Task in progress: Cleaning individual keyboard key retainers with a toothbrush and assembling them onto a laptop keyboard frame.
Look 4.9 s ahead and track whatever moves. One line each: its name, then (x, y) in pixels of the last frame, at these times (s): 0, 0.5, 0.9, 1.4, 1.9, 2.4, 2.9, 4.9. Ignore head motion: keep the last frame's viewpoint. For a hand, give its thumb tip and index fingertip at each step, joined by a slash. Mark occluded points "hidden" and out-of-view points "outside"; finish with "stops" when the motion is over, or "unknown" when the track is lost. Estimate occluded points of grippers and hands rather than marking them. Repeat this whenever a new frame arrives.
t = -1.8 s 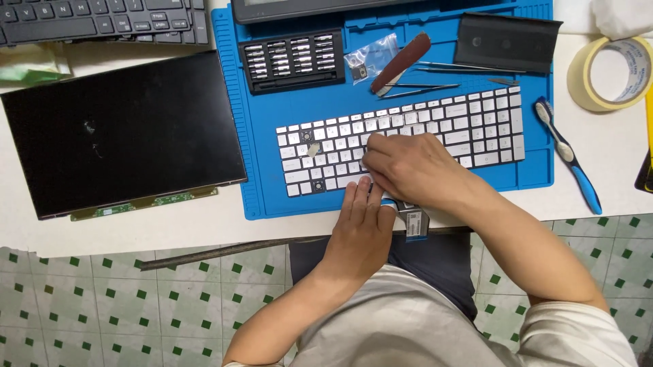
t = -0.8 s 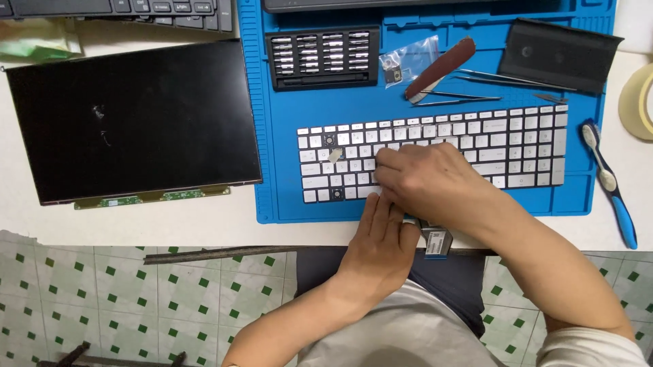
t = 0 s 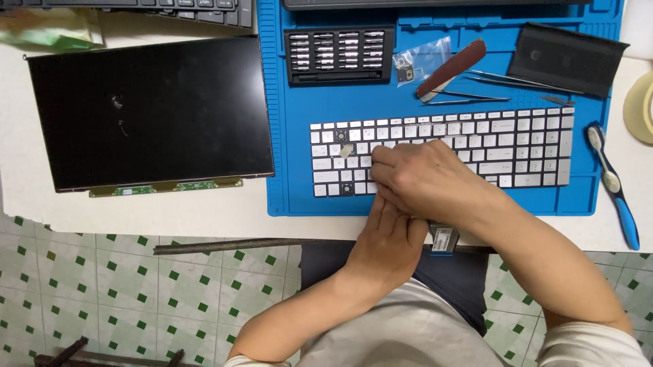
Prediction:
left hand: (419, 223)/(414, 219) (423, 225)/(415, 221) (421, 225)/(413, 222) (420, 226)/(413, 225) (418, 229)/(413, 221) (419, 228)/(413, 223) (420, 228)/(413, 223) (362, 250)/(363, 248)
right hand: (380, 176)/(387, 181) (360, 176)/(365, 183) (350, 177)/(357, 181) (341, 174)/(350, 179) (332, 171)/(337, 180) (323, 171)/(327, 178) (319, 176)/(327, 182) unknown

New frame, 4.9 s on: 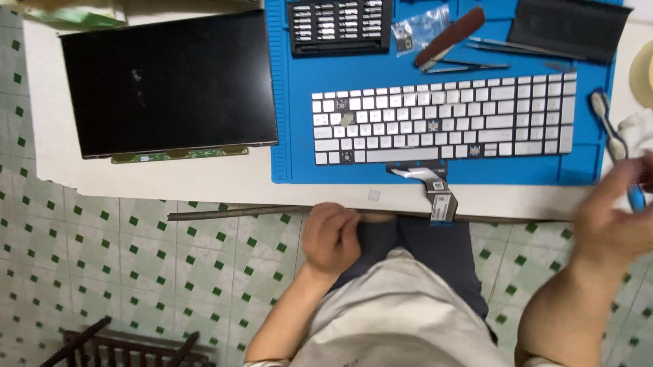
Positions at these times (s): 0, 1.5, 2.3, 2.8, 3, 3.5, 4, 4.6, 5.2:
small silver keycap: (374, 195) (364, 195) (354, 194) (345, 188) (334, 160) (340, 151) stops
left hand: (355, 213)/(355, 211) (364, 202)/(359, 183) (352, 197)/(349, 187) (340, 188)/(343, 183) (331, 162)/(334, 156) (337, 154)/(338, 149) (337, 153)/(339, 149) (328, 157)/(338, 155) (327, 162)/(339, 156)

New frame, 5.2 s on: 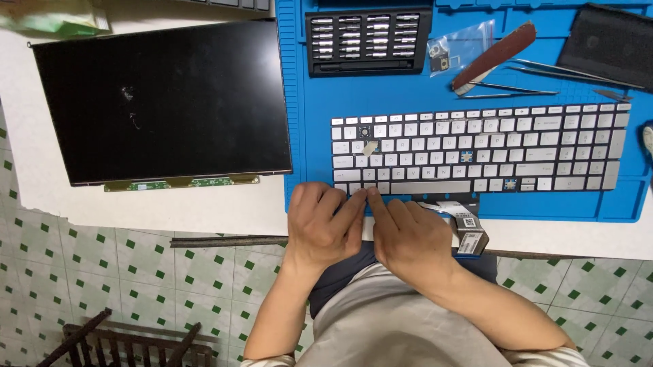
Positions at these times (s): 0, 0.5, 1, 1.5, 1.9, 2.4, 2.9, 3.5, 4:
small silver keycap: (368, 188) (369, 189) (371, 191) (375, 214) (376, 219) (380, 223) (369, 192) (371, 187) (370, 185)
left hand: (354, 202)/(367, 193) (355, 199)/(364, 195) (365, 195)/(369, 186) (368, 214)/(365, 213) (374, 225)/(372, 220) (376, 230)/(378, 221) (363, 195)/(365, 189) (366, 192)/(368, 186) (350, 197)/(365, 194)
right hand: (383, 213)/(373, 194) (383, 216)/(375, 197) (403, 210)/(385, 189) (388, 225)/(378, 206) (390, 216)/(379, 223) (388, 213)/(383, 225) (393, 208)/(395, 208) (389, 210)/(371, 195) (394, 205)/(371, 188)

